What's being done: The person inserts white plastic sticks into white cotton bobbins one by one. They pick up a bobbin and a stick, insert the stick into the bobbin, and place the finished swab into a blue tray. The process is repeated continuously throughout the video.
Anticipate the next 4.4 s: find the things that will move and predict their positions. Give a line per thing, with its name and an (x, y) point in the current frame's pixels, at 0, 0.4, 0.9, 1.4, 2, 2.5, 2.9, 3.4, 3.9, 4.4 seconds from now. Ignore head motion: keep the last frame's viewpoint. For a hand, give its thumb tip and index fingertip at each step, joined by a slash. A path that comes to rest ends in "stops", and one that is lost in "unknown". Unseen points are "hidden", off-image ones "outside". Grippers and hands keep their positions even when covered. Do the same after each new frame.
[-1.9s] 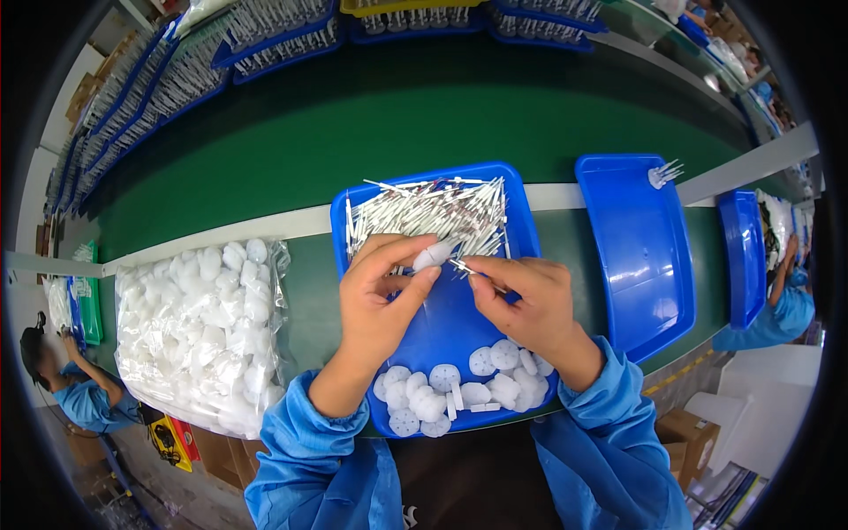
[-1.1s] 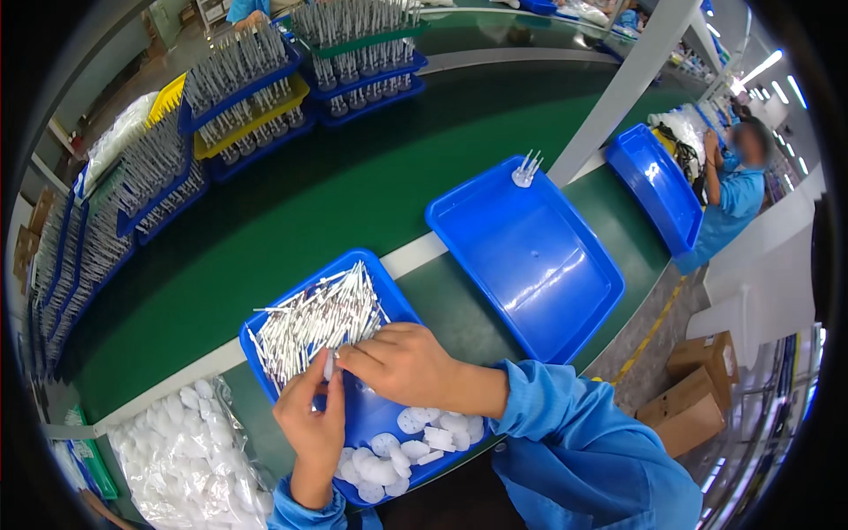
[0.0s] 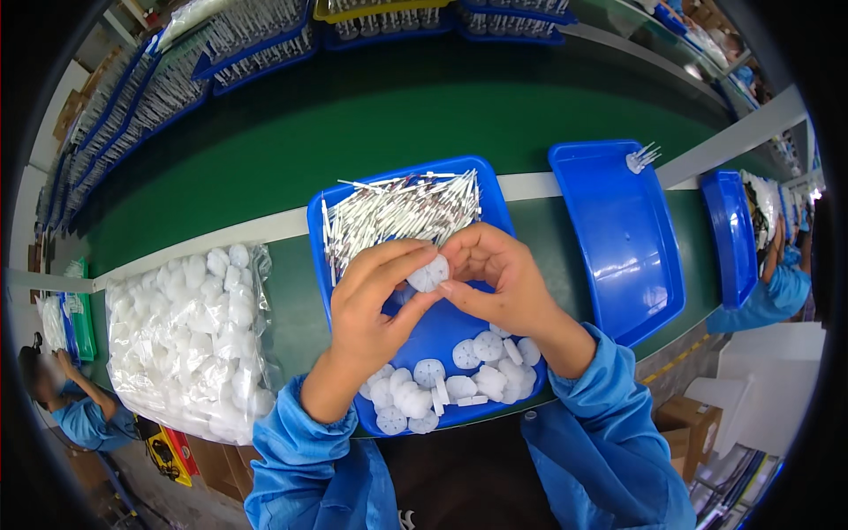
white round perforated bobbin: (428, 273) (368, 257) (352, 256) (358, 257) (386, 256) (394, 255) (402, 258) (417, 267) (423, 278) (427, 283)
thin white plastic stick: hidden (405, 282) (356, 293) (376, 289) (418, 288) (426, 279) (431, 280) hidden hidden hidden
thin white plastic stick: hidden hidden hidden (415, 264) (436, 270) (441, 268) (448, 268) hidden hidden hidden
left hand: (437, 294)/(430, 251) (359, 266)/(371, 238) (345, 247)/(351, 226) (364, 261)/(365, 237) (389, 266)/(386, 235) (396, 269)/(398, 236) (397, 270)/(404, 238) (414, 285)/(414, 248) (430, 301)/(425, 254) (429, 296)/(428, 255)
right hand: (443, 280)/(442, 258) (472, 283)/(468, 274) (445, 257)/(448, 245) (410, 277)/(408, 265) (435, 278)/(426, 261) (441, 281)/(434, 261) (437, 279)/(439, 259) (433, 265)/(439, 255) (444, 280)/(437, 247) (443, 289)/(438, 258)

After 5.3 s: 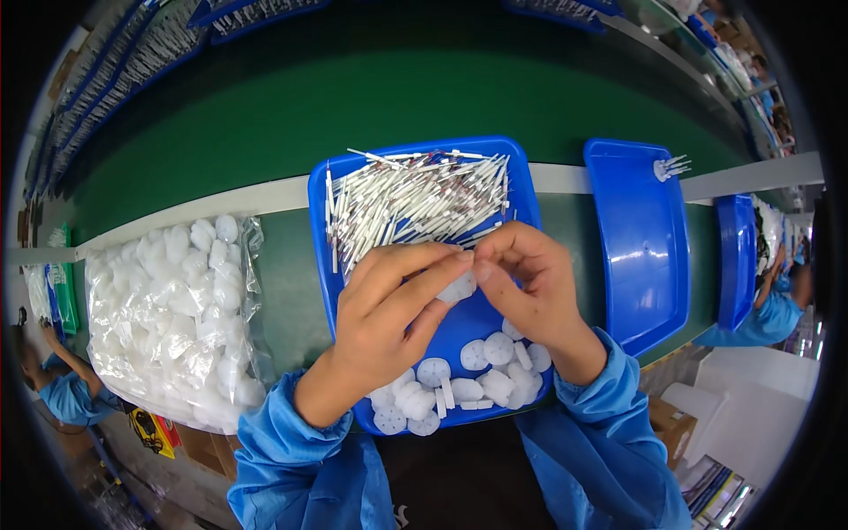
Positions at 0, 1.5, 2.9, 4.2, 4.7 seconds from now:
white round perforated bobbin: (456, 285) (419, 245) (447, 274) (424, 255) (426, 249)
thin white plastic stick: hidden (438, 286) hidden (425, 310) hidden
thin white plastic stick: hidden (450, 275) hidden (436, 305) hidden
thin white plastic stick: hidden (465, 262) hidden (453, 300) (446, 286)
left hand: (443, 298)/(466, 260) (416, 258)/(427, 221) (441, 288)/(448, 251) (420, 264)/(431, 234) (420, 263)/(434, 230)
right hand: (469, 277)/(473, 262) (456, 272)/(457, 259) (458, 284)/(458, 247) (467, 278)/(465, 258) (464, 275)/(468, 262)

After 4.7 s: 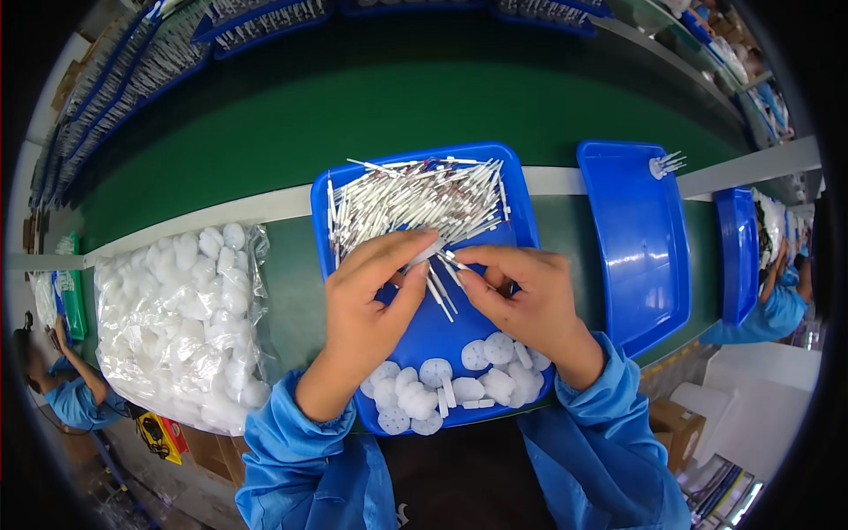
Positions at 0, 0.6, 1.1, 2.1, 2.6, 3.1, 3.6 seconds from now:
white round perforated bobbin: (424, 253) (428, 269) (436, 271) (450, 281) (435, 278) (425, 251) (415, 245)
thin white plastic stick: (464, 268) (467, 268) (470, 269) hidden hidden (458, 282) (447, 279)
thin white plastic stick: (511, 280) (511, 280) (511, 280) (511, 280) (511, 280) (458, 264) (459, 260)
left hand: (418, 267)/(431, 235) (427, 284)/(433, 253) (446, 297)/(437, 244) (448, 297)/(454, 255) (438, 295)/(446, 259) (406, 274)/(435, 228) (405, 260)/(410, 231)
right hand: (462, 278)/(466, 266) (456, 277)/(469, 279) (460, 277)/(462, 250) (461, 278)/(462, 261) (533, 284)/(530, 277) (463, 266)/(453, 248) (462, 271)/(462, 258)

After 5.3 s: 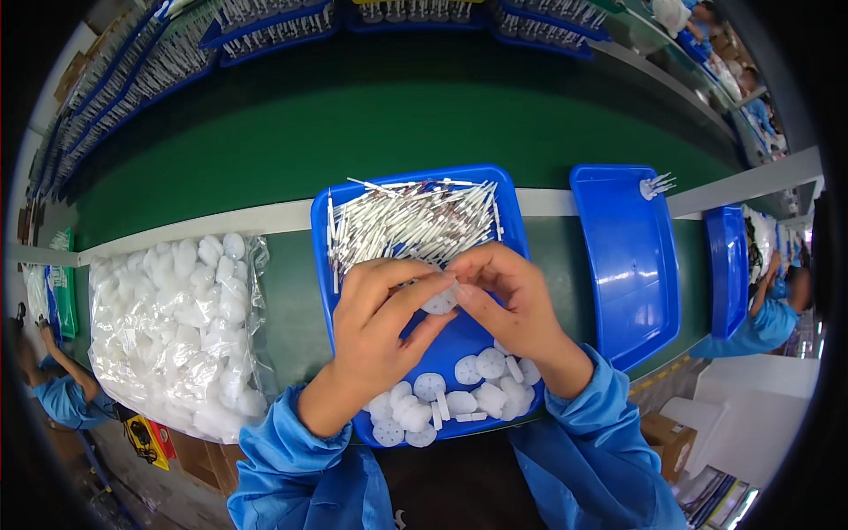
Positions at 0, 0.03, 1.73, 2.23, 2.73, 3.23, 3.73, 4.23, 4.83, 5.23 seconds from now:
white round perforated bobbin: (440, 295) (440, 296) (425, 316) (624, 195) (639, 187) stops
white round perforated bobbin: hidden hidden hidden hidden hidden hidden hidden hidden (392, 252) (416, 248)
thin white plastic stick: hidden hidden hidden hidden hidden hidden (487, 273) (468, 283) (457, 249) (457, 268)
left hand: (441, 311)/(447, 279) (441, 312)/(447, 279) (414, 323)/(419, 312) (381, 336)/(393, 328) (401, 338)/(403, 315) (411, 396)/(426, 365) (417, 427)/(437, 409) (420, 415)/(425, 396) (385, 256)/(380, 243) (414, 261)/(413, 218)
right hand: (447, 303)/(448, 271) (448, 304)/(449, 271) (454, 319)/(452, 313) (625, 215)/(628, 211) (614, 227)/(618, 220) (473, 263)/(470, 252) (467, 286)/(472, 274) (463, 289)/(461, 278) (451, 261)/(449, 244) (449, 275)/(444, 252)

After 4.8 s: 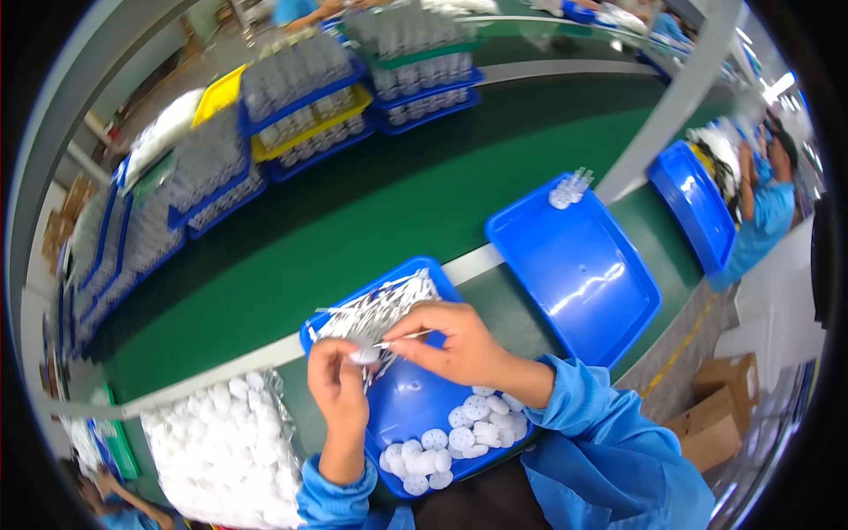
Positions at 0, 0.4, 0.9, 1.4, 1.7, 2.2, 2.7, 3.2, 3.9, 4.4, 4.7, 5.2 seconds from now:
white round perforated bobbin: (363, 355) (380, 345) (374, 342) (387, 347) (390, 351) (402, 351) (400, 359) (401, 360) (385, 366) (361, 343) stops
thin white plastic stick: (401, 339) (414, 349) (412, 341) (404, 337) hidden hidden hidden hidden (414, 384) (386, 372) stops
left hand: (359, 359)/(351, 351) (384, 355)/(369, 325) (380, 353)/(369, 328) (389, 358)/(382, 332) (392, 361)/(382, 334) (411, 366)/(385, 338) (412, 366)/(389, 349) (415, 368)/(392, 352) (403, 364)/(379, 358) (365, 351)/(354, 332) stops
right hand: (400, 349)/(394, 338) (411, 356)/(400, 342) (417, 349)/(407, 338) (407, 344)/(410, 336) (405, 344)/(406, 337) (417, 355)/(409, 342) (415, 365)/(403, 342) (419, 369)/(409, 348) (449, 359)/(432, 349) (448, 341)/(436, 333) (458, 361)/(450, 357) (440, 331)/(435, 327)

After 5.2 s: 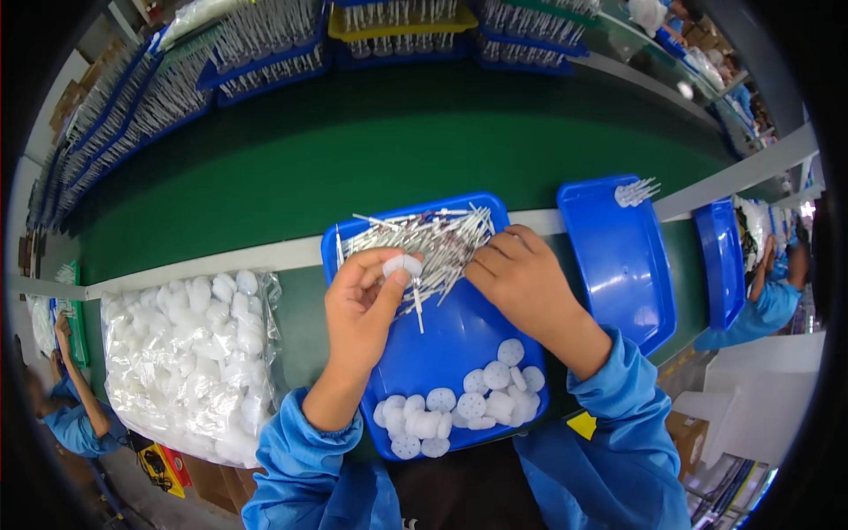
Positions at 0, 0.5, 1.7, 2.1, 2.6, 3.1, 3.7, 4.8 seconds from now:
white round perforated bobbin: (403, 266) (424, 278) (417, 271) (417, 272) (417, 273) (420, 279) (428, 280) (442, 301)
thin white plastic stick: (419, 305) (448, 312) (443, 297) (441, 300) (442, 304) (441, 313) (453, 309) hidden
left hand: (405, 275)/(400, 253) (422, 289)/(422, 260) (415, 285)/(421, 255) (413, 282)/(421, 255) (419, 282)/(416, 255) (414, 280)/(420, 262) (425, 288)/(433, 260) (446, 313)/(453, 280)
right hand: (484, 281)/(480, 274) (457, 288)/(459, 275) (454, 294)/(454, 280) (453, 296)/(453, 283) (457, 295)/(458, 283) (453, 294)/(454, 282) (449, 295)/(454, 286) (448, 304)/(451, 278)

